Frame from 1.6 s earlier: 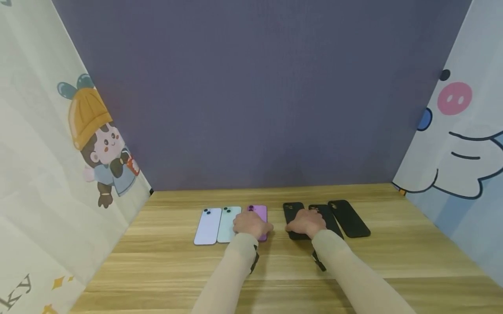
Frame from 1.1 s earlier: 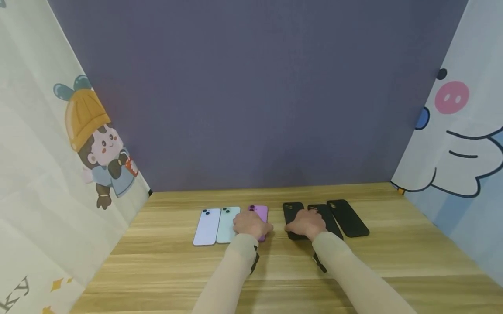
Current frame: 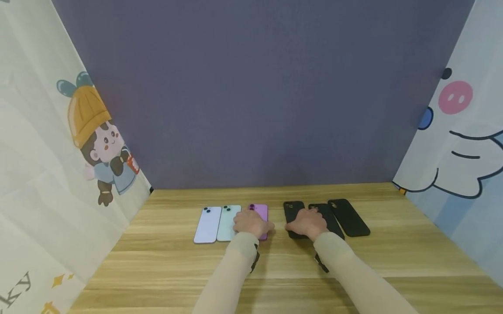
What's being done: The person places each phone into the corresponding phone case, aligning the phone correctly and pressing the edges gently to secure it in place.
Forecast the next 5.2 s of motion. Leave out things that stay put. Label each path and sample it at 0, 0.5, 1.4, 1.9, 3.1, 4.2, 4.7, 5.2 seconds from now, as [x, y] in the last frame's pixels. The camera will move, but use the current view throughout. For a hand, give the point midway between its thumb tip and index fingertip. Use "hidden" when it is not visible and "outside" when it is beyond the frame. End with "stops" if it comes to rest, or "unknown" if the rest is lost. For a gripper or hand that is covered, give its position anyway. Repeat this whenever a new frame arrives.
black phone case: [349, 217] [349, 217] [349, 217] [347, 217] [346, 217] [336, 210] [325, 210] [316, 208]
left hand: [263, 225] [263, 224] [261, 224] [260, 224] [252, 224] stops
right hand: [296, 225] [296, 225] [327, 220] [346, 216] [348, 222] [339, 219] [330, 219] [320, 218]

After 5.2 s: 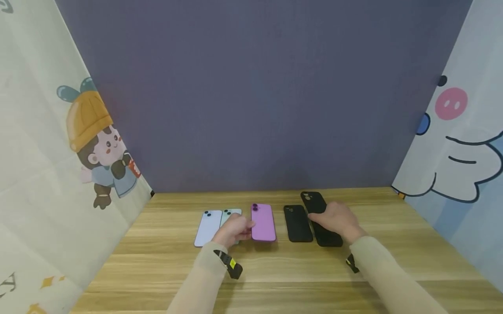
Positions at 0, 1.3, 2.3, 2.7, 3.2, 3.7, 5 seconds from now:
pink phone: [263, 222] [267, 219] [269, 222] [268, 222] [268, 222] [267, 222] [274, 220]
black phone case: [318, 211] [295, 211] [282, 216] [279, 218] stops
left hand: [257, 226] [261, 224] [265, 227] [266, 227] stops
right hand: [322, 222] [296, 222] [284, 222] [279, 226] [280, 220] [280, 218] [286, 218]

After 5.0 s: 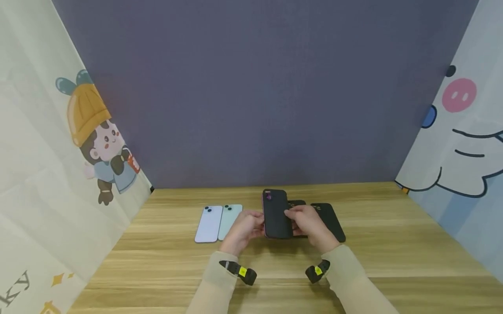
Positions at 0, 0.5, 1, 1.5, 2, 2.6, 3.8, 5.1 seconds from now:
pink phone: [276, 215] [277, 215] [276, 215] [276, 217] [277, 223] [275, 224] [276, 227] [279, 235]
black phone case: [277, 214] [277, 214] [276, 215] [276, 217] [277, 223] [275, 224] [276, 227] [279, 235]

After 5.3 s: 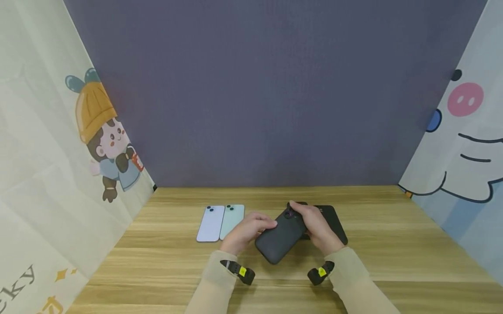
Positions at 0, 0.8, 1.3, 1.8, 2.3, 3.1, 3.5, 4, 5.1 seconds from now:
pink phone: [281, 235] [282, 230] [282, 226] [277, 225] [275, 220] [275, 215] [275, 215] [276, 214] [273, 206]
black phone case: [281, 235] [282, 230] [282, 226] [277, 225] [275, 220] [275, 215] [275, 215] [276, 214] [273, 206]
left hand: [280, 228] [279, 224] [275, 221] [266, 216] [263, 214] [260, 210] [260, 209] [260, 208] [257, 203]

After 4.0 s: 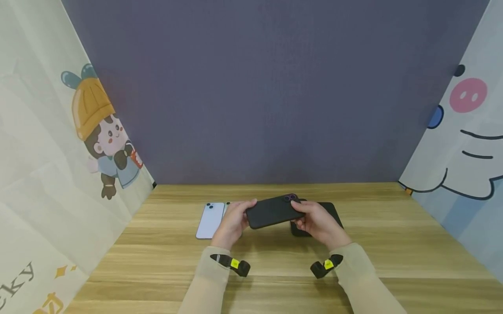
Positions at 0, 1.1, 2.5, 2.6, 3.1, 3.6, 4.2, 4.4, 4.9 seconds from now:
pink phone: [275, 211] [272, 203] [272, 210] [272, 210] [270, 207] [268, 202] stops
black phone case: [275, 211] [272, 203] [272, 210] [272, 210] [270, 207] [268, 202] stops
right hand: [293, 207] [289, 206] [289, 210] [290, 210] [286, 210] [280, 221] [280, 219] [278, 220] [277, 224]

